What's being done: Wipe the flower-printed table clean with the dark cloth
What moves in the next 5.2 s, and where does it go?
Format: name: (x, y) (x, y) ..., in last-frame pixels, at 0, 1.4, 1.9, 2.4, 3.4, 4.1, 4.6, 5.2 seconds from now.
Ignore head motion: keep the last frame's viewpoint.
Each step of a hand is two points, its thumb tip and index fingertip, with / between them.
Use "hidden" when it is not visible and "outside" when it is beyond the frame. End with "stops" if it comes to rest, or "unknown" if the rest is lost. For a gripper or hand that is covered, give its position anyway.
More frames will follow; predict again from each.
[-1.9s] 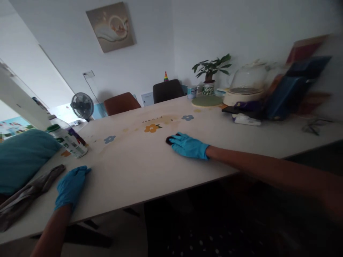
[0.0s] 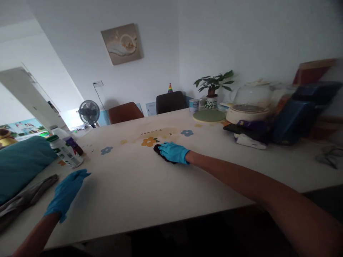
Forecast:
small black cleaning cloth: (159, 151) (145, 160) (106, 164) (142, 158) (160, 146) (116, 151) (151, 144) (184, 137)
left hand: (81, 175)/(87, 173) (151, 162)/(149, 156) (108, 164)/(103, 159) (151, 153)/(147, 146) (165, 139)/(163, 137) (120, 144)/(115, 145) (156, 138)/(155, 135) (190, 134)/(188, 130)
right hand: (161, 153)/(156, 148) (203, 138)/(194, 139) (201, 139)/(194, 140) (207, 133)/(198, 134) (212, 131)/(203, 132) stops

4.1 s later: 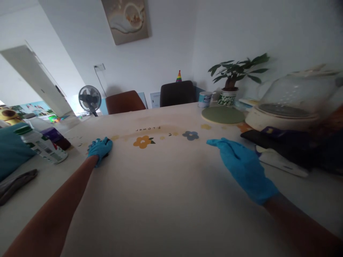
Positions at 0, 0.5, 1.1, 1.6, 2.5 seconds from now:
small black cleaning cloth: (106, 148) (146, 143) (186, 139) (152, 139) (100, 148)
left hand: (110, 140)/(107, 140) (153, 137)/(152, 133) (194, 136)/(193, 130) (158, 126)/(158, 126) (108, 141)/(107, 138)

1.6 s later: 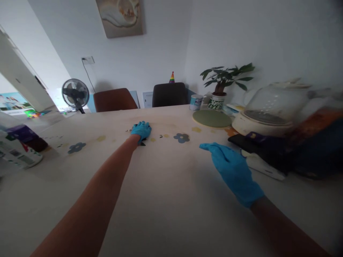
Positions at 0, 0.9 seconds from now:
small black cleaning cloth: (142, 140) (84, 148)
left hand: (149, 127)/(149, 126) (94, 142)/(93, 138)

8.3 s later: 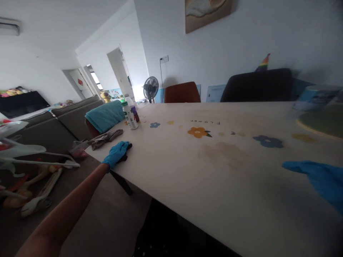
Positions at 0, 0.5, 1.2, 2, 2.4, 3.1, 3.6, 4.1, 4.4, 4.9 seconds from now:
small black cleaning cloth: (125, 151) (186, 153) (233, 164) (215, 142) (207, 133) (248, 157) (188, 150) (184, 146) (181, 143) (261, 171)
left hand: (126, 145)/(128, 146) (192, 145)/(193, 147) (242, 156)/(247, 155) unknown

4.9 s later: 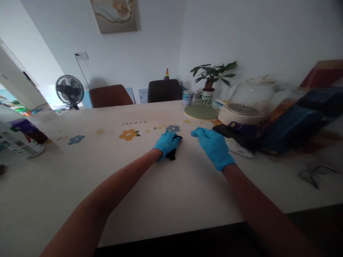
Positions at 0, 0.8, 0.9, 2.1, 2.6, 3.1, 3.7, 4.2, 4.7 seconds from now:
small black cleaning cloth: (174, 149) (100, 154) (90, 151) (175, 131) (136, 124) (132, 134) (126, 151) (154, 157) (91, 147)
left hand: (177, 138)/(176, 139) (104, 146)/(107, 140) (93, 142)/(96, 138) (177, 126)/(178, 123) (143, 119)/(140, 117) unknown
right hand: (198, 133)/(190, 134) (192, 137)/(186, 138) (192, 137)/(185, 138) (195, 138)/(185, 139) (196, 140)/(186, 140) (195, 140)/(185, 140) (189, 141)/(182, 141) (192, 148)/(184, 141) (191, 146)/(184, 143)

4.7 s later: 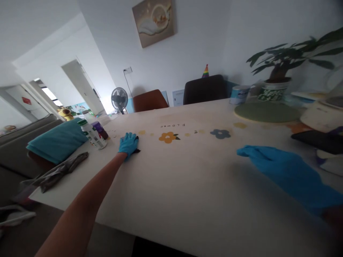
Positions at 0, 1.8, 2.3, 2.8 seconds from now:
small black cleaning cloth: (135, 147) (212, 189) (203, 144) (187, 148)
left hand: (137, 140)/(138, 136) (244, 198)/(247, 181) (214, 135)/(212, 132) (197, 140)/(199, 136)

